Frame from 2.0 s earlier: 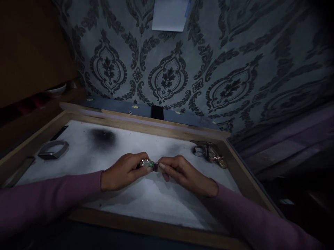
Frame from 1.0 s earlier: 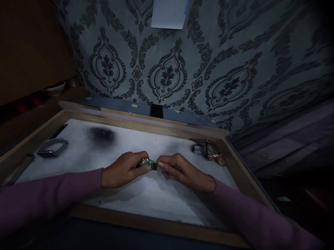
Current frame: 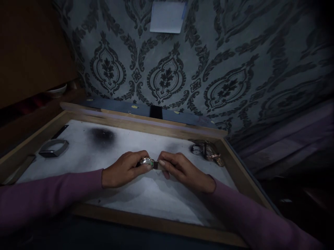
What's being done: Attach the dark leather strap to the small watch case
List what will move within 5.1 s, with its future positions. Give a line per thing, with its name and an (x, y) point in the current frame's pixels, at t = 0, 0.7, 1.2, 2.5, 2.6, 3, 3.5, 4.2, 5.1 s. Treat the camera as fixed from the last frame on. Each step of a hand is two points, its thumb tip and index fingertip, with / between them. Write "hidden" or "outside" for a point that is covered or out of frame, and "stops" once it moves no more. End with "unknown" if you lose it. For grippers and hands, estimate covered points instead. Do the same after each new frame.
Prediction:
small wristwatch with dark leather strap: (148, 162) (149, 162) (148, 163) (146, 169) (146, 169) (146, 168) (146, 171) (147, 172) (146, 174)
left hand: (152, 165)/(146, 169) (153, 166)/(146, 169) (152, 167)/(146, 170) (152, 172)/(145, 176) (152, 173)/(146, 176) (150, 173)/(143, 175) (152, 175)/(146, 177) (150, 178)/(144, 179) (151, 179)/(142, 181)
right hand: (158, 162)/(163, 173) (158, 161)/(164, 174) (156, 164)/(166, 179) (156, 170)/(162, 179) (157, 170)/(163, 180) (154, 169)/(162, 180) (159, 171)/(165, 182) (153, 173)/(165, 183) (157, 175)/(163, 184)

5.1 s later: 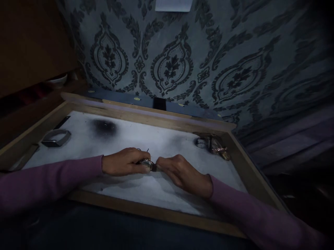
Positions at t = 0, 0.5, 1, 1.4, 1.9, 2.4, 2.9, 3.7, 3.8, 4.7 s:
small wristwatch with dark leather strap: (148, 165) (148, 161) (148, 159) (149, 157) (149, 159) (150, 161) (150, 155) stops
left hand: (154, 170)/(145, 171) (153, 167)/(148, 169) (154, 163)/(146, 165) (155, 162)/(147, 164) (154, 163)/(147, 166) (155, 166)/(147, 168) (154, 160)/(145, 162) stops
right hand: (160, 166)/(166, 175) (159, 162)/(166, 172) (158, 159)/(166, 169) (159, 158)/(166, 169) (158, 160)/(165, 169) (161, 163)/(164, 173) (161, 158)/(157, 158) (158, 152)/(157, 158) (158, 153)/(157, 157) (160, 156)/(158, 163)

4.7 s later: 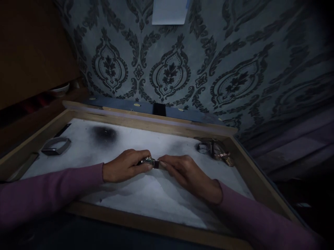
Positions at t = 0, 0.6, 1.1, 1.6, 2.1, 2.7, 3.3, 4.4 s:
right hand: (160, 164)/(158, 171) (162, 165)/(167, 177) (161, 165)/(167, 176) (162, 165)/(166, 176) (160, 165)/(164, 175) (161, 165)/(158, 172) stops

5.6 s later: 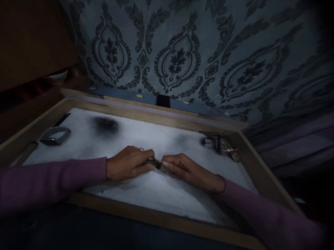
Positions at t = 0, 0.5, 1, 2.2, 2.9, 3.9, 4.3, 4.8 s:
right hand: (161, 163)/(171, 176) (162, 166)/(168, 175) (162, 163)/(163, 172) (162, 164)/(172, 179) (164, 165)/(169, 175) (167, 162)/(169, 173) (167, 163)/(172, 174) (161, 162)/(171, 176)

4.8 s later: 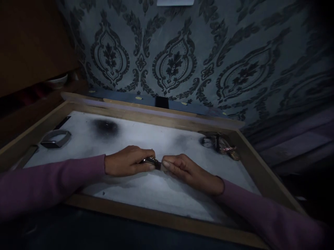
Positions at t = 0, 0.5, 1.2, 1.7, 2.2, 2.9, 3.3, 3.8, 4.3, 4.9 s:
thin metal pin tool: (161, 162) (162, 164) (162, 162) (162, 160) (170, 149) (178, 148) (172, 150) (182, 129) (166, 141) (161, 154)
right hand: (162, 162)/(172, 175) (164, 165)/(171, 174) (163, 163)/(169, 174) (163, 162)/(166, 170) (167, 148)/(170, 158) (174, 138)/(173, 145) (167, 140)/(169, 147) (182, 130)/(178, 140) (167, 144)/(168, 154) (162, 155)/(157, 161)

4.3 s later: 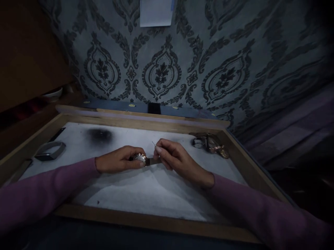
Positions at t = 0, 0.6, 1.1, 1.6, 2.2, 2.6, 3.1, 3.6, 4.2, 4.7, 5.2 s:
small wristwatch with dark leather strap: (141, 160) (141, 161) (142, 160) (141, 160) (141, 160) (142, 162) (143, 162) (144, 163) (145, 167) stops
thin metal pin tool: (154, 145) (151, 158) (153, 159) (153, 158) (152, 159) (152, 161) (153, 162) (153, 162) (152, 167) stops
left hand: (148, 164)/(144, 167) (147, 166)/(144, 168) (146, 166)/(143, 166) (145, 166)/(143, 166) (146, 166)/(144, 166) (145, 167)/(144, 167) (145, 167)/(143, 168) (145, 168)/(143, 168) (146, 170)/(144, 172) (147, 169)/(144, 171) (148, 173)/(145, 174)
right hand: (154, 148)/(157, 158) (152, 159)/(148, 165) (154, 159)/(147, 161) (155, 160)/(148, 160) (155, 160)/(146, 161) (155, 161)/(148, 162) (156, 160)/(157, 170) (153, 163)/(154, 172) (153, 167)/(161, 177) (153, 164)/(159, 177) (158, 168)/(164, 180)

